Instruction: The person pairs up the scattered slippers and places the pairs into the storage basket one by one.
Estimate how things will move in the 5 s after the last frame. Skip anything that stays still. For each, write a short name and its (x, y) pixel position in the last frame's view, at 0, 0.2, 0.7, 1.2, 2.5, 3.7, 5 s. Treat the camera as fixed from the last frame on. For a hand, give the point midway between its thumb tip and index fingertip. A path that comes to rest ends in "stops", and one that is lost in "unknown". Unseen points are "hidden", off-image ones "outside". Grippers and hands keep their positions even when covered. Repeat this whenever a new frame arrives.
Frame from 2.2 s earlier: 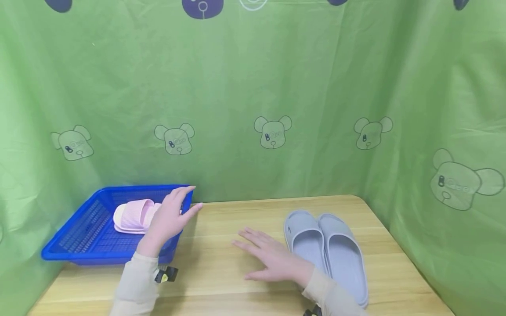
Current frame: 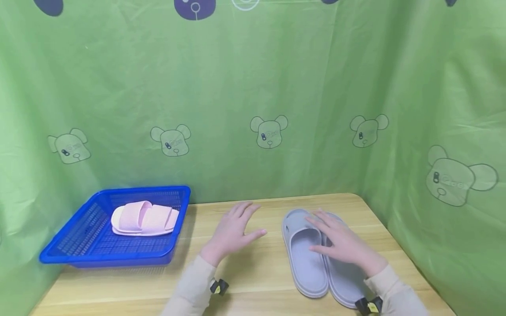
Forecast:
gray slipper: (304, 247) (304, 247) (304, 247) (304, 247) (305, 247) (295, 248) (278, 231)
gray slipper: (345, 276) (345, 276) (345, 276) (345, 276) (341, 256) (341, 253) (337, 241)
left hand: (275, 215) (281, 216) (296, 217) (309, 218) (319, 220) (308, 218) (279, 201)
right hand: (319, 230) (324, 228) (336, 224) (342, 222) (343, 222) (346, 219) (352, 211)

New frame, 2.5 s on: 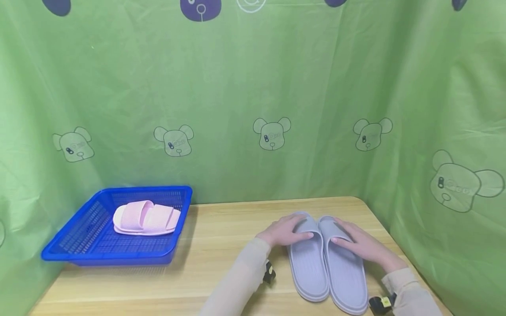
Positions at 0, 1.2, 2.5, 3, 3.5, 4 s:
gray slipper: (307, 250) (297, 251) (279, 233) (276, 224) (272, 219) (268, 211)
gray slipper: (344, 259) (345, 255) (341, 243) (337, 237) (335, 228) (334, 223)
left hand: (321, 223) (309, 221) (280, 203) (273, 199) (267, 196) (264, 194)
right hand: (345, 226) (348, 223) (355, 215) (356, 211) stops

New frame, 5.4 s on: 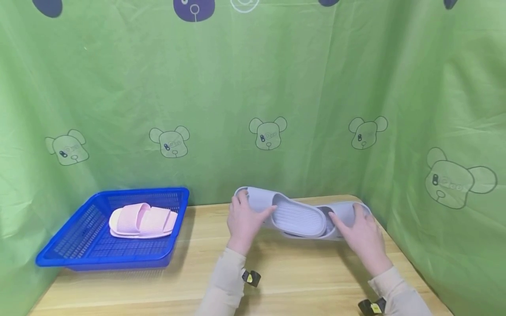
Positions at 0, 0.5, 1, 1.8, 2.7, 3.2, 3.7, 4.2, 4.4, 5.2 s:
gray slipper: (275, 210) (276, 209) (279, 209) (280, 209) (283, 210) (286, 213) (295, 212) (297, 216) stops
gray slipper: (338, 213) (339, 213) (339, 213) (339, 213) (339, 212) (338, 213) (348, 212) stops
left hand: (273, 198) (276, 199) (280, 200) (281, 201) (285, 205) (288, 209) (293, 208) (294, 212) stops

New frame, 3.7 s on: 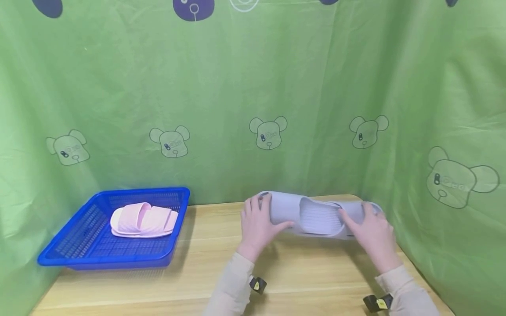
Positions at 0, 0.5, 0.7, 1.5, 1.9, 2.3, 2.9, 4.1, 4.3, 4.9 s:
gray slipper: (296, 212) (298, 216) (296, 216) (295, 217) (297, 218) (289, 215) (277, 212) (279, 215) stops
gray slipper: (349, 212) (350, 210) (350, 210) (348, 211) (344, 213) (337, 212) (327, 214) (323, 221) stops
left hand: (293, 208) (295, 212) (296, 213) (295, 215) (296, 216) (290, 212) (280, 210) (281, 211) stops
right hand: (364, 205) (365, 205) (364, 205) (362, 205) (359, 207) (353, 206) (344, 213) (343, 222) stops

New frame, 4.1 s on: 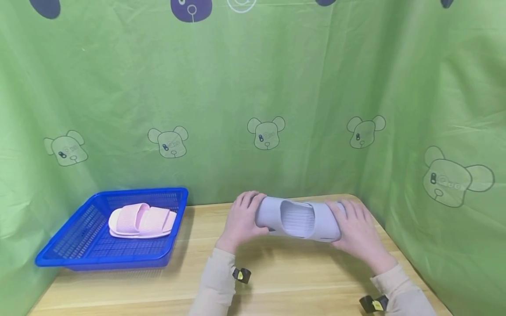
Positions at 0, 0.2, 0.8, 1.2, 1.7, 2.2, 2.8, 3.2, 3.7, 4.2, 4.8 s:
gray slipper: (277, 215) (277, 215) (279, 216) (279, 216) (279, 217) (279, 217) (280, 218) (277, 218) (268, 214) (255, 208) (238, 204)
gray slipper: (321, 220) (321, 221) (319, 221) (318, 221) (318, 221) (316, 221) (314, 223) (313, 222) (303, 219) (290, 210) (274, 202)
left hand: (279, 211) (280, 211) (281, 212) (282, 212) (282, 212) (282, 213) (283, 214) (281, 214) (271, 210) (259, 206) (242, 202)
right hand: (340, 222) (340, 222) (338, 221) (337, 222) (337, 222) (335, 223) (334, 224) (332, 223) (322, 222) (316, 223) (307, 230)

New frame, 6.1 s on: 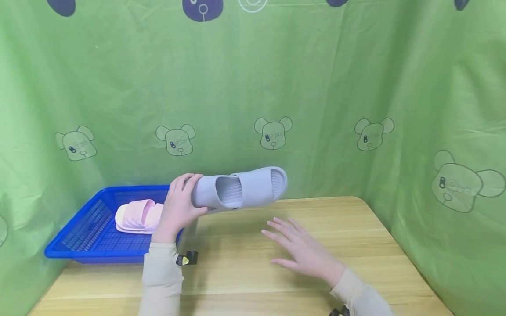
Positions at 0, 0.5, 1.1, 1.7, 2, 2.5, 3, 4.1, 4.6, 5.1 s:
gray slipper: (213, 192) (203, 189) (186, 184) (170, 182) (163, 182) (157, 182) (148, 186) (123, 192) (113, 199) (111, 208)
gray slipper: (251, 189) (241, 185) (225, 178) (209, 176) (202, 176) (195, 178) (186, 181) (164, 187) (154, 196) (149, 209)
left hand: (218, 191) (208, 189) (191, 183) (175, 182) (168, 183) (159, 183) (151, 186) (125, 193) (114, 198) (114, 204)
right hand: (280, 245) (267, 248) (254, 252) (241, 257) (232, 260) (216, 262) (199, 262) (184, 262) (183, 262) unknown

